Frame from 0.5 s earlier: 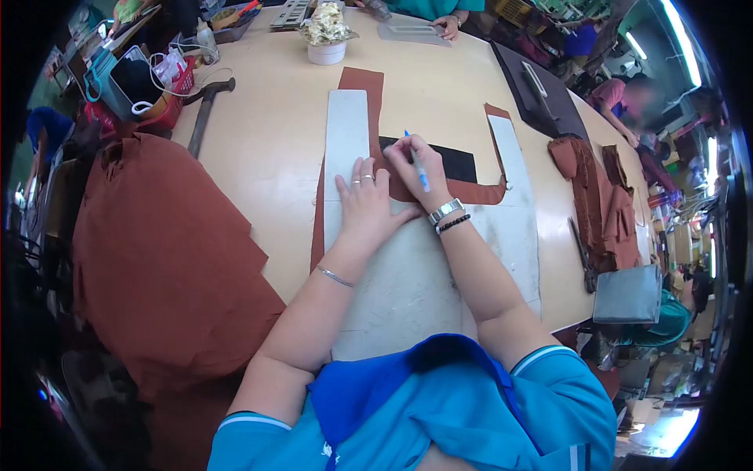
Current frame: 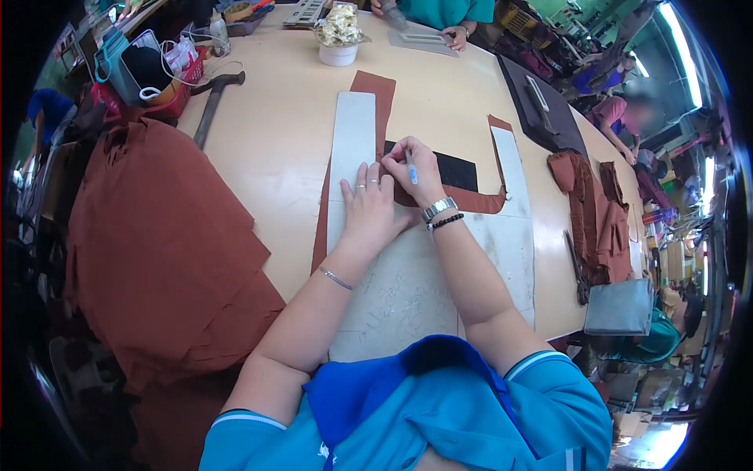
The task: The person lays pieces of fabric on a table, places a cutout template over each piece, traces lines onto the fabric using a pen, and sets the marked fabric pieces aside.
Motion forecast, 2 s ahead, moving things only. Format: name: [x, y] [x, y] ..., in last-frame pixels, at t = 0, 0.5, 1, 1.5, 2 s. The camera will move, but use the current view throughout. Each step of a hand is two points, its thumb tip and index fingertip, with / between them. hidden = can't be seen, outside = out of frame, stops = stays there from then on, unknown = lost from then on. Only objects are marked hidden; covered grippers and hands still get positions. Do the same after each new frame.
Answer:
blue and white pen: [411, 167] [404, 169] [529, 279] [548, 275] [603, 306]
pale gray U-shaped cutout template: [420, 265] [420, 265] [448, 258] [450, 263] [542, 246]
left hand: [411, 218]/[384, 174] [409, 217]/[384, 179] [414, 222]/[390, 179] [377, 242]/[340, 195] [363, 220]/[317, 190]
right hand: [385, 160]/[396, 154] [382, 158]/[393, 152] [523, 263]/[529, 255] [538, 259]/[539, 251] [604, 272]/[604, 264]

